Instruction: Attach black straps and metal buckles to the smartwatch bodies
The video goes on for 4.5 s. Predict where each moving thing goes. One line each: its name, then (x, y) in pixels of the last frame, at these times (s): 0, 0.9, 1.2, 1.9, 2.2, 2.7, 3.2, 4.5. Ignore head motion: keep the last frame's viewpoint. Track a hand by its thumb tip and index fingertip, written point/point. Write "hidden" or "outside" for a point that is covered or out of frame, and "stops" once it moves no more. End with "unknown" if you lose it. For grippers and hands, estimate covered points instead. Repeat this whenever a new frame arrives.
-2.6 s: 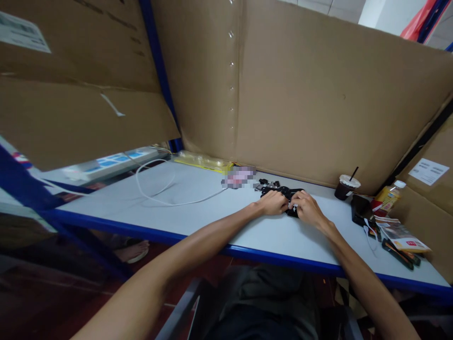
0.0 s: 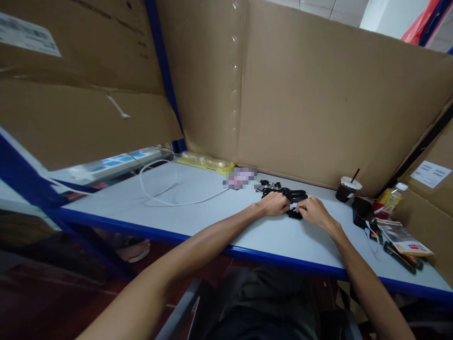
right hand: (302, 210)/(296, 214) (305, 208)/(297, 211) (301, 209)/(291, 212) (303, 210)/(293, 213) (302, 209)/(295, 210) (293, 210)/(291, 211) stops

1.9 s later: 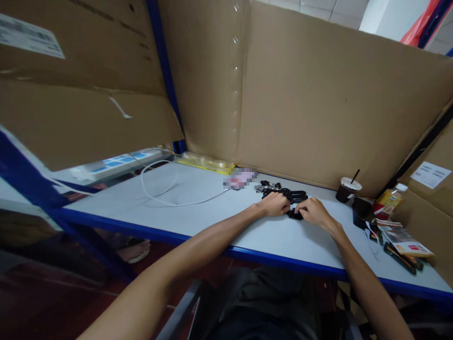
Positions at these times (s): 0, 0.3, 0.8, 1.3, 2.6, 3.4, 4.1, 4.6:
left hand: (286, 208)/(285, 212) (286, 207)/(284, 212) (286, 207)/(284, 210) (286, 207)/(283, 211) (286, 208)/(284, 212) (286, 208)/(284, 211) (294, 198)/(293, 201) (294, 202)/(292, 206)
right hand: (303, 210)/(293, 214) (302, 210)/(295, 210) (294, 211)/(292, 212) (294, 212)/(292, 213) (295, 212)/(296, 210) (295, 209)/(297, 210) (297, 200)/(298, 199) (296, 203)/(296, 203)

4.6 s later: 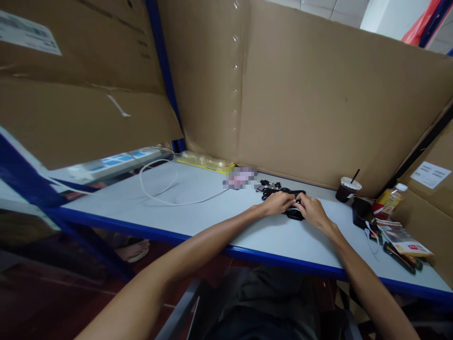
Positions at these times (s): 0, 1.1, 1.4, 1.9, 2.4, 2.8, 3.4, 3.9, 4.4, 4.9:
left hand: (294, 201)/(292, 206) (280, 182)/(280, 187) (269, 176)/(269, 181) (268, 174)/(268, 181) (272, 178)/(271, 184) (278, 183)/(275, 190) (295, 188)/(286, 197) (300, 191)/(291, 198) (296, 190)/(289, 196) (299, 194)/(292, 200)
right hand: (296, 203)/(295, 203) (303, 198)/(300, 197) (302, 200)/(299, 200) (302, 203)/(299, 203) (304, 205)/(300, 204) (307, 203)/(303, 205) (296, 194)/(298, 202) (297, 194)/(304, 200) (294, 198)/(301, 203) (301, 190)/(308, 199)

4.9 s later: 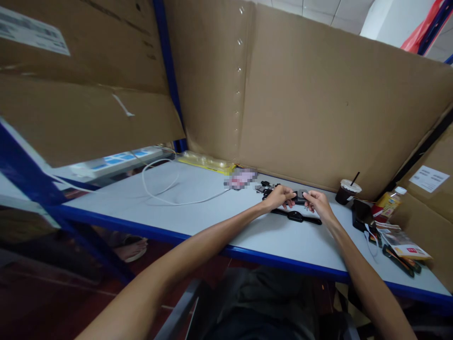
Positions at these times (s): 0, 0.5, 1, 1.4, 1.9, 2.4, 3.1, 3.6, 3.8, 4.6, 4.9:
right hand: (302, 192)/(309, 200) (297, 196)/(301, 203) (297, 196)/(304, 202) (298, 196)/(305, 202) (298, 196)/(307, 202) (302, 191)/(309, 199) (301, 190)/(308, 201) (300, 191)/(305, 203) (300, 193)/(303, 201) (296, 202)/(300, 202) (296, 200)/(300, 204)

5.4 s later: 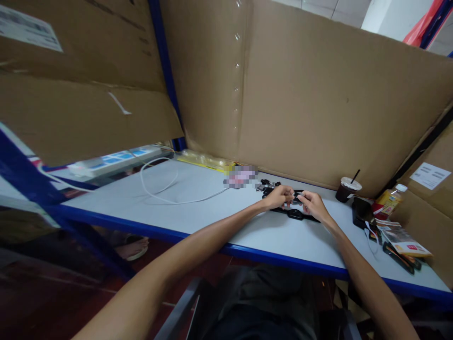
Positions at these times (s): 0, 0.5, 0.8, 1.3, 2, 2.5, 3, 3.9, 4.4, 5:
small clear film with black tab: (297, 197) (296, 199) (296, 199) (297, 197) (298, 202) (301, 201) (298, 205) (296, 209) stops
left hand: (298, 199)/(292, 200) (301, 197)/(290, 200) (301, 195)/(289, 201) (298, 201)/(290, 197) (303, 199)/(290, 204) (283, 203)/(284, 207) (278, 213)/(281, 211) stops
right hand: (297, 196)/(301, 203) (297, 197)/(302, 202) (297, 195)/(302, 203) (295, 202)/(301, 200) (296, 203)/(298, 205) (304, 197)/(306, 203) (300, 203)/(303, 206) (299, 208)/(303, 211) (300, 204)/(304, 210) (298, 207)/(298, 210)

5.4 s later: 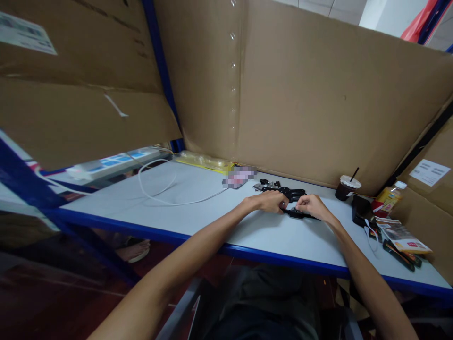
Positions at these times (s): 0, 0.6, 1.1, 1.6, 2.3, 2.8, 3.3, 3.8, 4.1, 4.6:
small clear film with black tab: (293, 207) (305, 202) (298, 205) (293, 206) stops
right hand: (296, 207)/(297, 209) (307, 203)/(306, 204) (301, 202)/(301, 205) (295, 207)/(296, 209) (297, 207)/(298, 208) (293, 206)/(297, 207) (295, 207)/(298, 210) (295, 207)/(294, 208) (298, 205)/(298, 209) (294, 204)/(294, 206)

